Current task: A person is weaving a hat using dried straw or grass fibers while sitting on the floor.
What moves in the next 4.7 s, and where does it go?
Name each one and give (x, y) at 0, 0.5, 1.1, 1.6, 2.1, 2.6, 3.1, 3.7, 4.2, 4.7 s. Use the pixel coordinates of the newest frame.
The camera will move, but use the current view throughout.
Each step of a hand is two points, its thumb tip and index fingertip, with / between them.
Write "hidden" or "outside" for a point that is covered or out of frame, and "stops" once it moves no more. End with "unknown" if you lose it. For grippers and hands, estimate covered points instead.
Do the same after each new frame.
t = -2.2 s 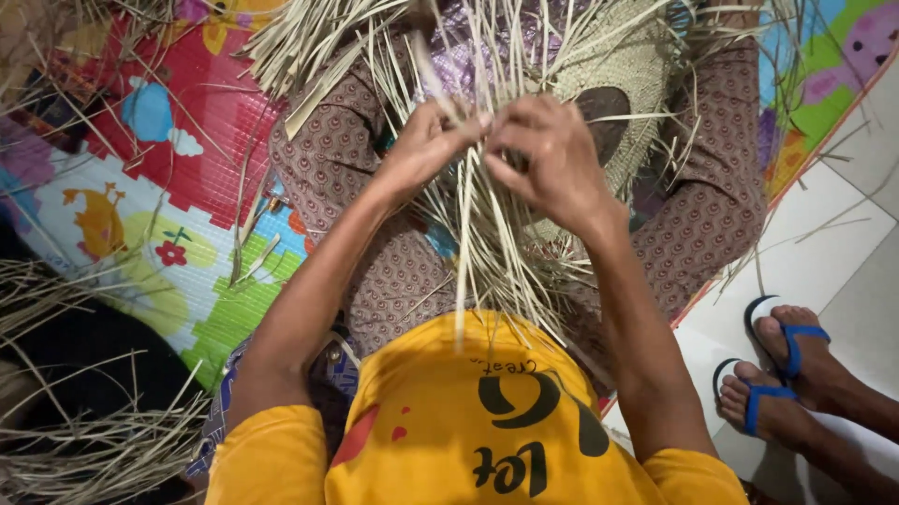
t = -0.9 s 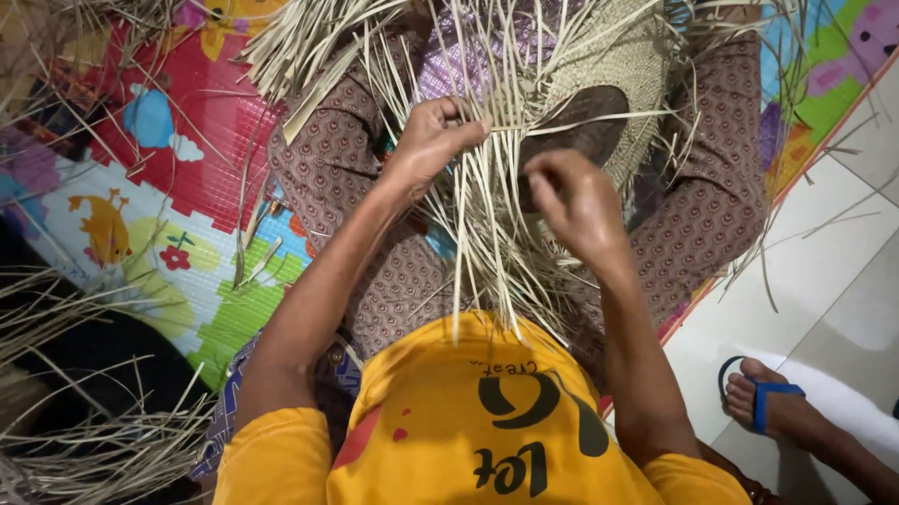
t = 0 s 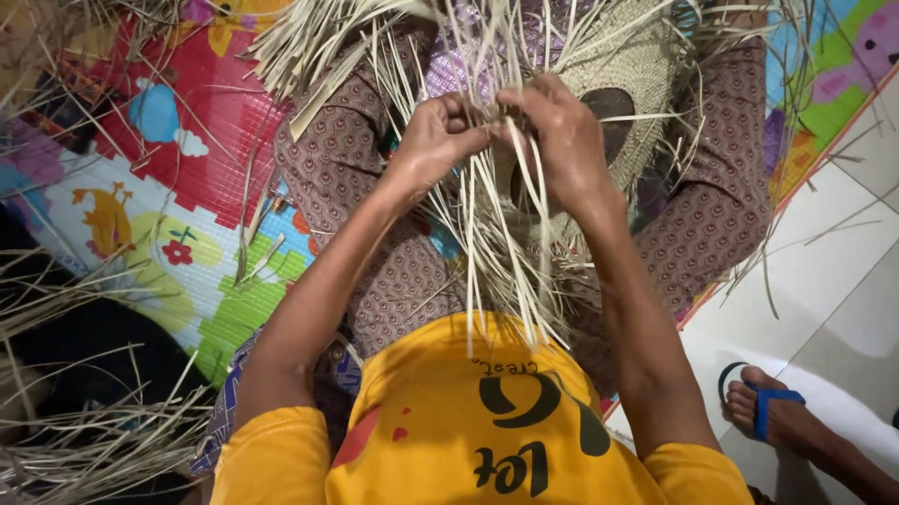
left hand: (496, 137)/(489, 124) (496, 131)/(492, 133) (498, 136)/(491, 121) (497, 135)/(497, 130) (503, 131)/(503, 121) (495, 131)/(502, 135) (512, 129)/(514, 118) (514, 136)/(512, 135) (497, 134)/(512, 110) (507, 121)/(513, 117)
right hand: (499, 119)/(498, 105) (512, 150)/(507, 144) (513, 105)/(514, 99) (514, 139)/(513, 142) (516, 115)/(520, 110) (515, 114)/(514, 110) (519, 120)/(522, 106) (529, 175)/(530, 174) (534, 102)/(527, 94) (540, 149)/(531, 153)

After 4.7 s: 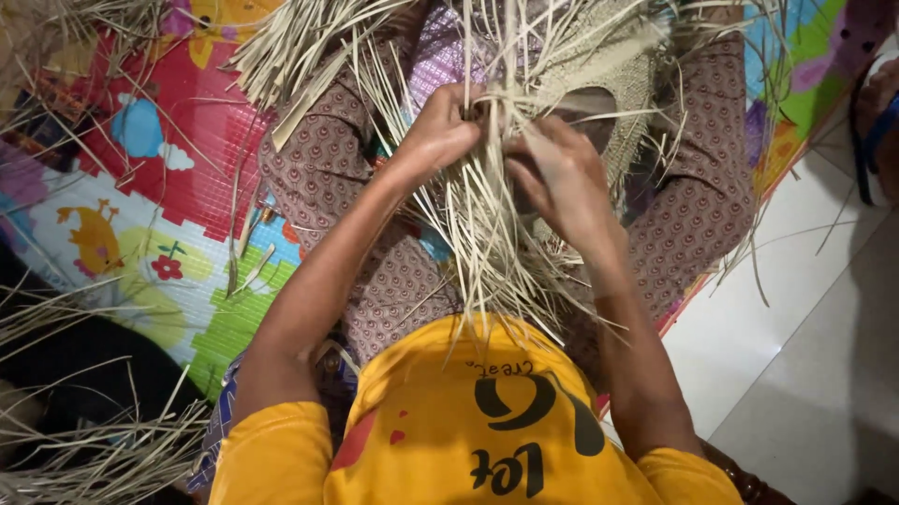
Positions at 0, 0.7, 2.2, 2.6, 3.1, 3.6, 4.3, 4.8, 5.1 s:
left hand: (497, 123)/(503, 118) (512, 135)/(509, 130) (514, 122)/(505, 125) (526, 124)/(506, 116) (520, 130)/(500, 102) (502, 133)/(509, 132) (515, 131)/(490, 136) (512, 131)/(497, 92) (515, 134)/(477, 80)
right hand: (530, 149)/(521, 154) (548, 121)/(553, 112) (520, 162)/(515, 156) (554, 159)/(556, 146) (549, 140)/(548, 128) (533, 39)/(543, 59) (525, 130)/(526, 110) (527, 126)/(523, 111) (529, 125)/(534, 124)

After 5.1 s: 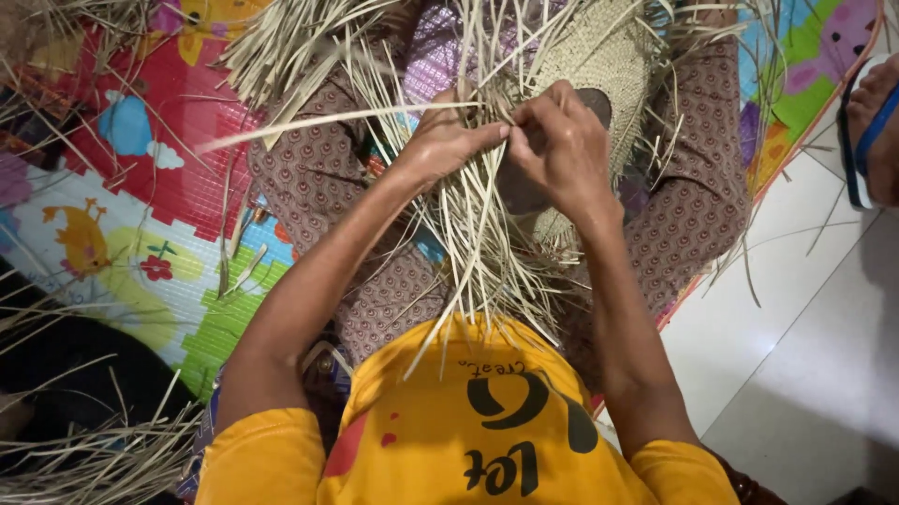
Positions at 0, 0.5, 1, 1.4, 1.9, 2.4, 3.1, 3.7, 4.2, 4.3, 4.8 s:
partly woven straw hat: (551, 130) (549, 131) (552, 131) (554, 132) (557, 136) (562, 146) (558, 139) (556, 134) stops
left hand: (506, 133)/(468, 79) (505, 126)/(473, 112) (508, 131)/(470, 100) (508, 129)/(484, 117) (513, 130)/(492, 113) (494, 85)/(507, 111) (467, 156)/(458, 141) (473, 137)/(456, 144) (480, 136)/(467, 148) (482, 135)/(475, 140) (485, 143)/(481, 137)
right hand: (520, 124)/(525, 123) (410, 312)/(413, 319) (512, 131)/(516, 121) (506, 172)/(503, 175) (453, 209)/(453, 206) (407, 192)/(390, 181) (377, 225)/(375, 226) (435, 276)/(432, 266) (525, 202)/(513, 170) (534, 178)/(527, 160) (510, 120)/(509, 113)

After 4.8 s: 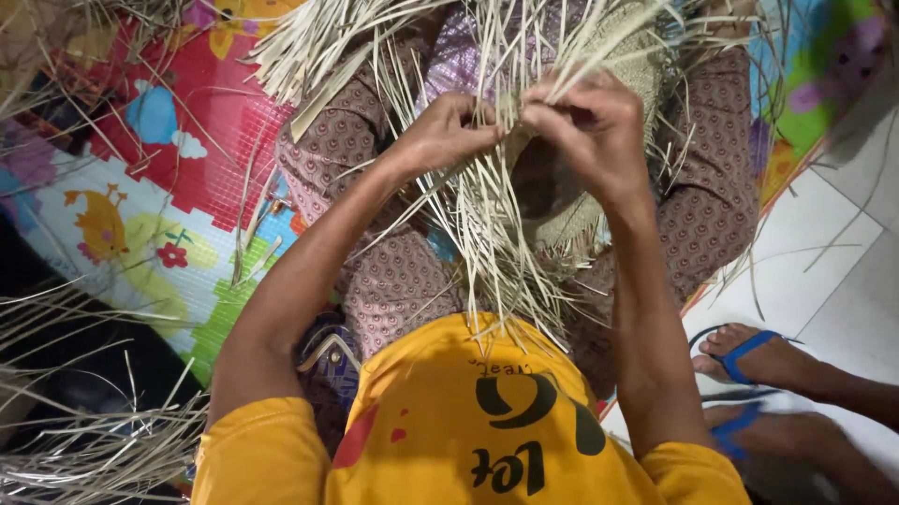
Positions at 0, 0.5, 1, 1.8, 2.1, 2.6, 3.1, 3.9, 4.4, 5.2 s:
left hand: (499, 136)/(496, 131) (497, 142)/(490, 144) (500, 137)/(491, 142) (502, 135)/(493, 130) (507, 138)/(500, 137) (512, 135)/(509, 119) (515, 133)/(497, 127) (514, 136)/(503, 128) (516, 131)/(490, 132) (519, 130)/(492, 101)
right hand: (527, 113)/(526, 105) (513, 137)/(519, 130) (516, 137)/(513, 140) (521, 153)/(524, 157) (523, 114)/(520, 115) (526, 125)/(525, 123) (540, 122)/(538, 124) (525, 126)/(522, 127) (532, 135)/(527, 134) (534, 118)/(536, 126)

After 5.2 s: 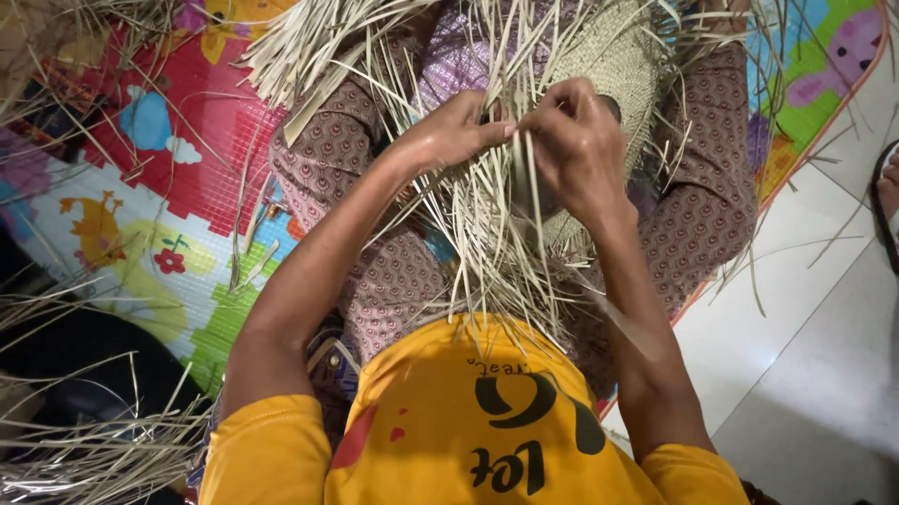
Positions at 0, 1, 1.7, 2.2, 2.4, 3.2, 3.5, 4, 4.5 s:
left hand: (515, 130)/(488, 101) (511, 135)/(506, 121) (522, 131)/(499, 125) (511, 132)/(506, 117) (523, 129)/(506, 124) (524, 135)/(517, 125) (521, 131)/(520, 120) (527, 122)/(510, 112) (526, 121)/(523, 115)
right hand: (530, 118)/(533, 126) (527, 93)/(535, 89) (536, 119)/(534, 115) (537, 110)/(541, 113) (530, 109)/(536, 109) (552, 80)/(548, 91) (554, 82)/(568, 84) (568, 144)/(575, 141) (495, 211)/(490, 199)

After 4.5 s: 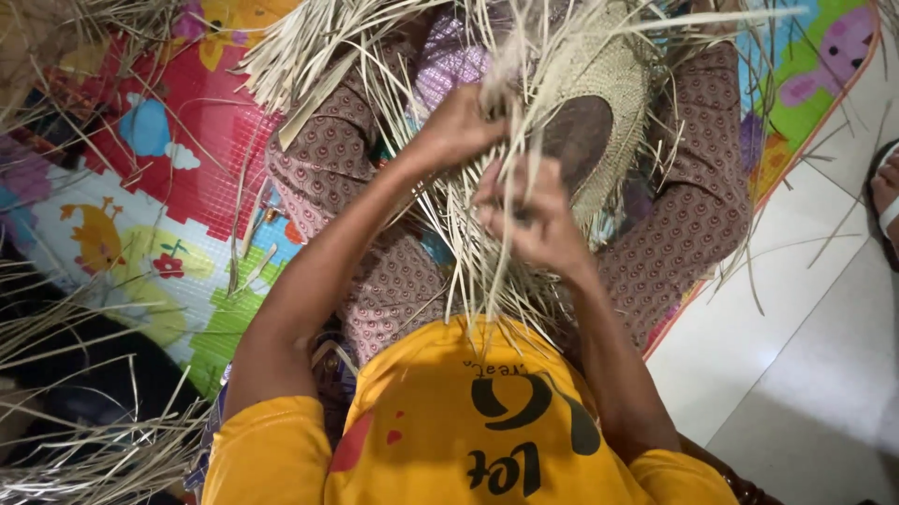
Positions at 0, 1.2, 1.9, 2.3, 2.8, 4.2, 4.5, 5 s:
left hand: (513, 124)/(510, 119) (468, 143)/(459, 159) (479, 142)/(471, 126) (431, 54)/(440, 46) (470, 147)/(465, 151) (480, 145)/(482, 144) (479, 145)/(476, 145) (484, 142)/(488, 132)
right hand: (484, 214)/(479, 202) (506, 166)/(505, 160) (514, 160)/(513, 148) (498, 142)/(494, 129) (504, 144)/(495, 134) (499, 157)/(492, 158) (492, 103)/(494, 109) (501, 156)/(499, 161)

